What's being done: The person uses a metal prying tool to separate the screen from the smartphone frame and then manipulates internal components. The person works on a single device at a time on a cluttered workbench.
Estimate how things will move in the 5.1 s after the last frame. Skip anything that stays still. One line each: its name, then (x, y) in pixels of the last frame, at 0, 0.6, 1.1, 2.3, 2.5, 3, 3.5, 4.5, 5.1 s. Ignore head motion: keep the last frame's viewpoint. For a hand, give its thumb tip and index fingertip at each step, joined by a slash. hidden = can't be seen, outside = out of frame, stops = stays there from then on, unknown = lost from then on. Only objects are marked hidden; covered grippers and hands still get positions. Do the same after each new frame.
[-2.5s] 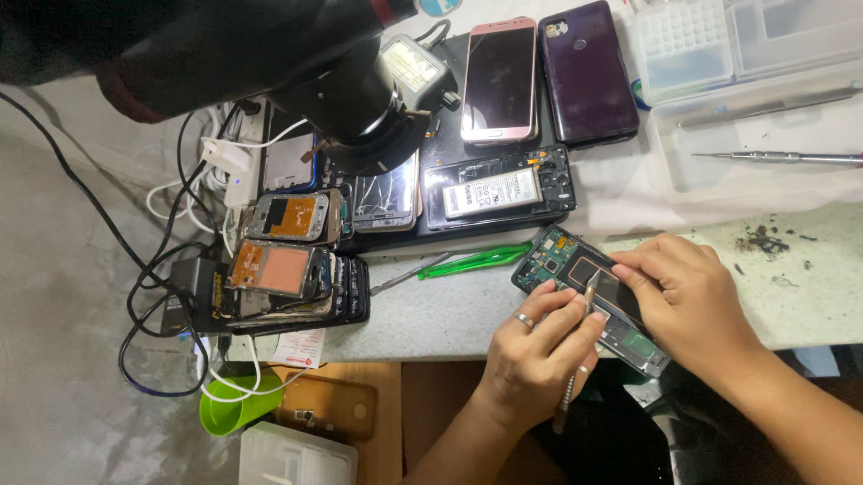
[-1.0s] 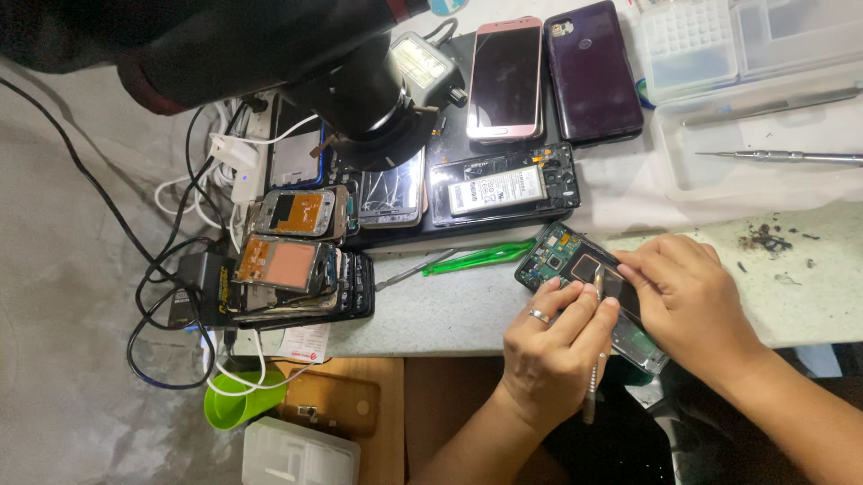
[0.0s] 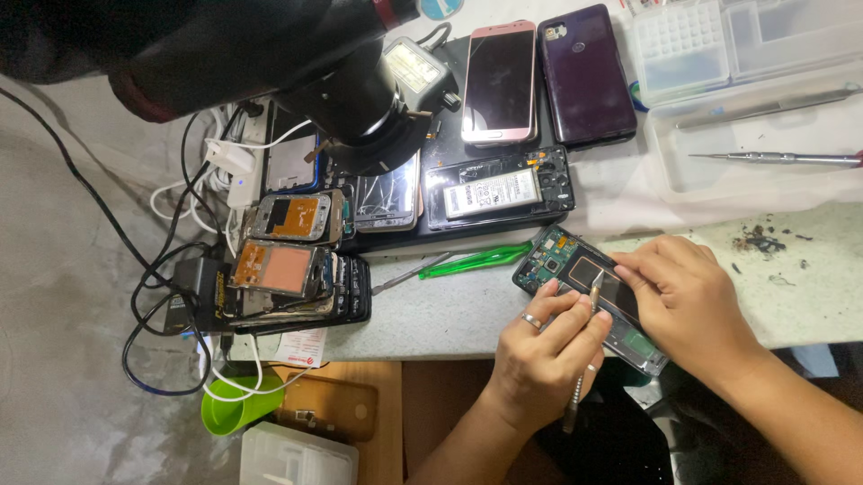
left hand: (597, 340)/(608, 315) (605, 336)/(612, 306) (600, 337)/(610, 309) (609, 334)/(618, 305) (614, 327)/(619, 305) (609, 334)/(615, 306) (603, 344)/(616, 320) (610, 330)/(619, 304) (604, 329)/(608, 298)

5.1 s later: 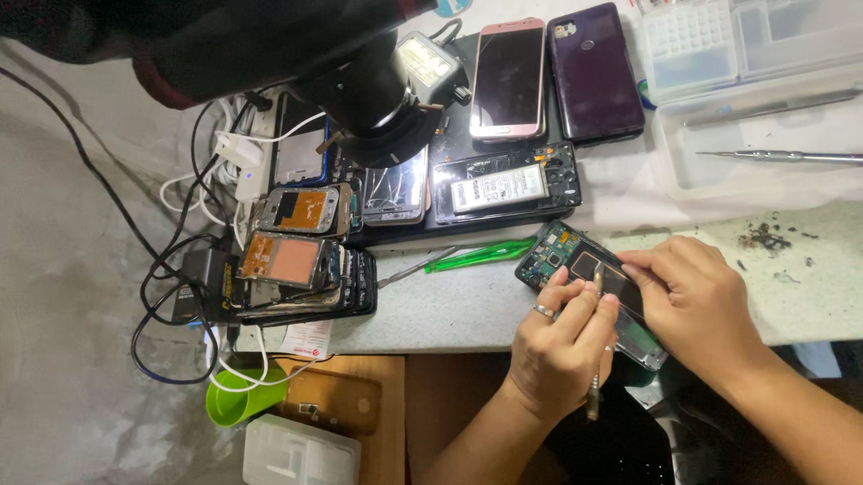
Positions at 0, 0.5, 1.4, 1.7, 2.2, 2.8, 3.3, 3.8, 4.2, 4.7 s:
left hand: (608, 327)/(613, 295) (611, 324)/(612, 290) (599, 322)/(603, 295) (594, 318)/(596, 291) (605, 332)/(611, 310) (605, 331)/(611, 311) (601, 331)/(605, 312) (599, 328)/(608, 304) (600, 321)/(609, 300) (598, 322)/(610, 295)
right hand: (633, 269)/(625, 254) (618, 283)/(621, 255) (620, 283)/(617, 252) (629, 267)/(618, 247) stops

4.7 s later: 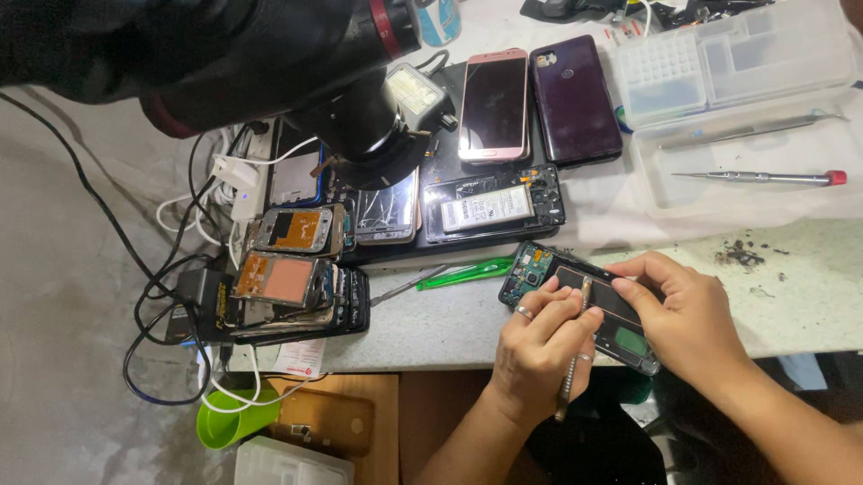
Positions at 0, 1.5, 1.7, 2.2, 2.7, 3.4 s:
metal prying tool with blade: (573, 348) (573, 354) (577, 356) (579, 356) (581, 356) (601, 360)
left hand: (587, 336)/(597, 310) (587, 351)/(597, 324) (589, 347)/(602, 322) (590, 348)/(603, 323) (589, 348)/(605, 323) (613, 345)/(616, 314)

